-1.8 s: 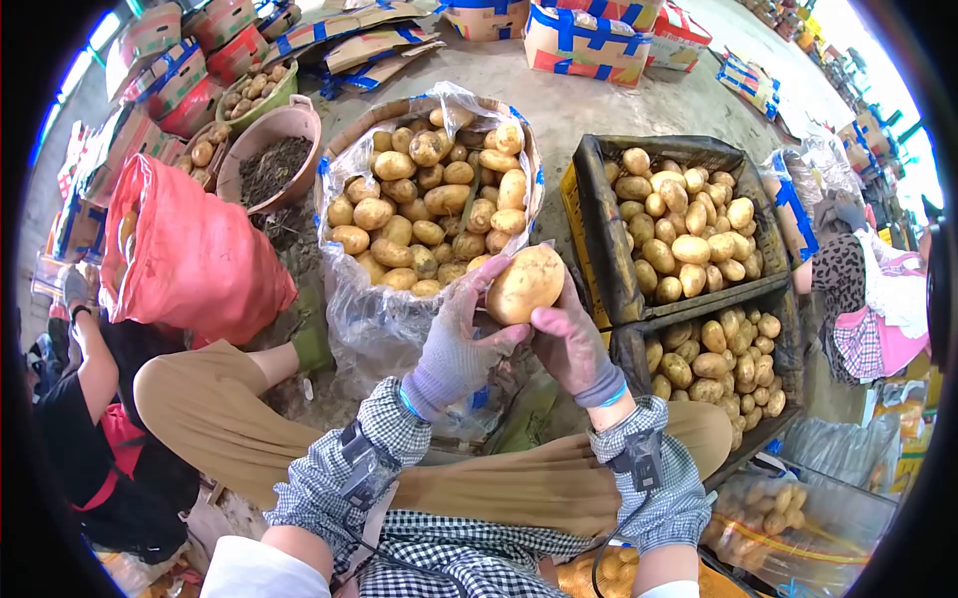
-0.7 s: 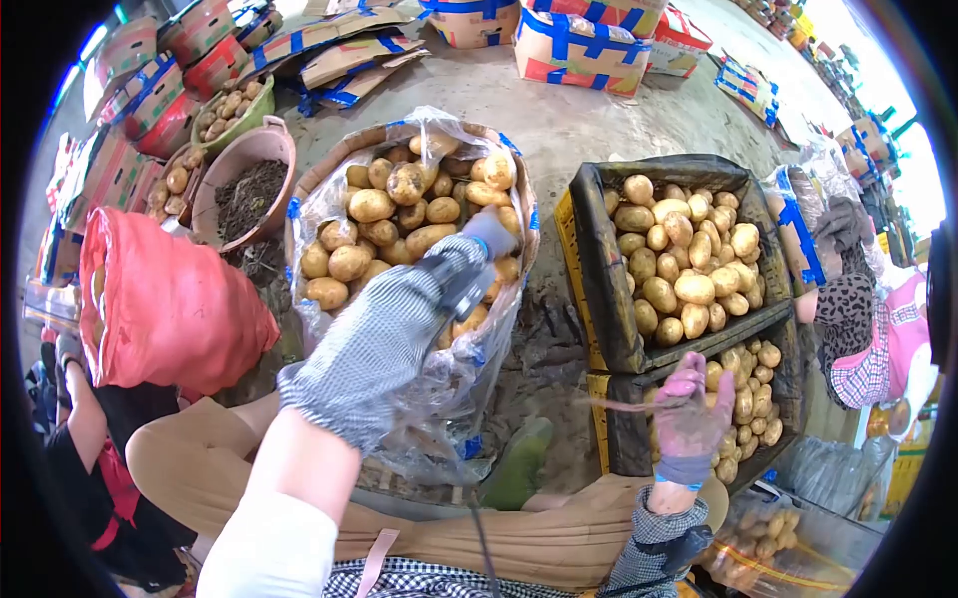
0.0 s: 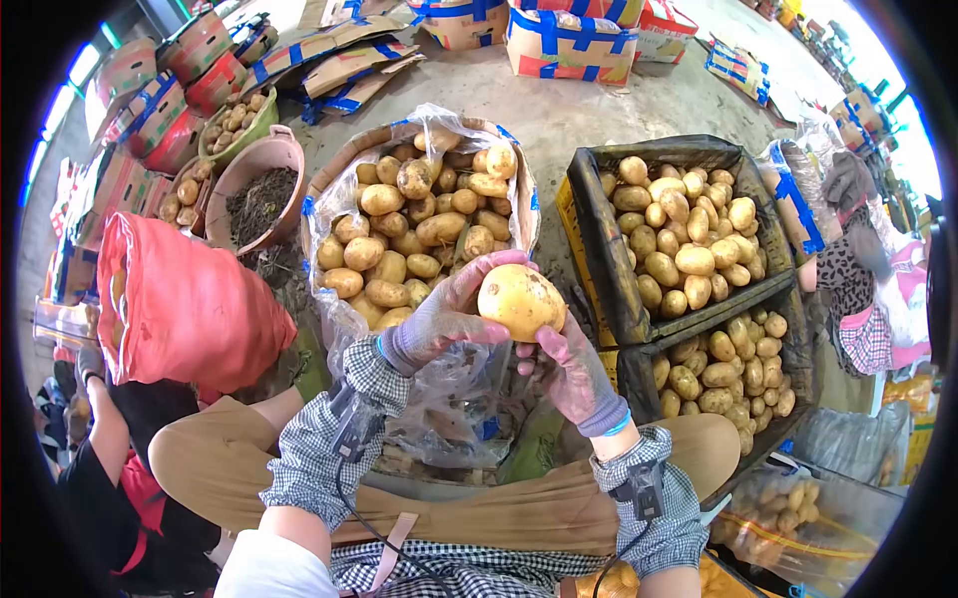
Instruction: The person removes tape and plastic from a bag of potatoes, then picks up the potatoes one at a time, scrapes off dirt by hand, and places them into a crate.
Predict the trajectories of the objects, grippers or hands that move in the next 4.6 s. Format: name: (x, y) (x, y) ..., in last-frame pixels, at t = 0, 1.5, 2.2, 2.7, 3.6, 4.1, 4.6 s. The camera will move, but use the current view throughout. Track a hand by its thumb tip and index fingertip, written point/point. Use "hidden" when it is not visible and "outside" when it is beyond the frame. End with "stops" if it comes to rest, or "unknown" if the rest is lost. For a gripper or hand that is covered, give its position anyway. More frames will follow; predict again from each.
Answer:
large oblong potato: (440, 227) hidden (452, 237) (539, 337) (606, 311) (637, 240) (637, 240)
small scraping knife with cord: hidden hidden (587, 304) (593, 298) (589, 368) (623, 321) (599, 317)
left hand: (508, 338)/(526, 261) (439, 240)/(426, 220) (432, 231)/(440, 232) (481, 314)/(510, 296) (446, 451)/(455, 406) (382, 282)/(387, 273) (394, 286)/(393, 276)

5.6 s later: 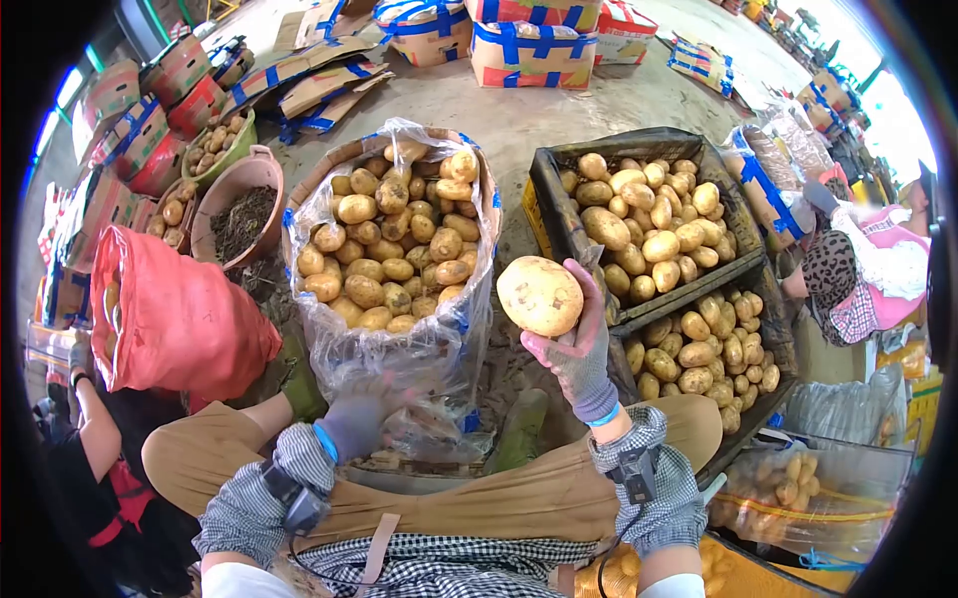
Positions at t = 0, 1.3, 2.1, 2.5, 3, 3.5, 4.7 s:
oval dirt-speckled potato: (364, 290) (378, 271) (511, 312) (473, 345) (473, 370) hidden hidden
small scraping knife with cord: (591, 263) (539, 284) (569, 292) (537, 332) (486, 324) (680, 309) hidden
left hand: (410, 421)/(413, 397) (376, 301)/(377, 266) (375, 434)/(370, 419) (436, 417)/(436, 367) (435, 351)/(474, 371) (329, 297)/(326, 273) (354, 326)/(369, 315)
right hand: (519, 339)/(567, 264) (526, 284)/(530, 259) (501, 348)/(526, 299) (479, 382)/(483, 343) (466, 386)/(470, 347) (664, 315)/(667, 324) (557, 316)/(517, 305)

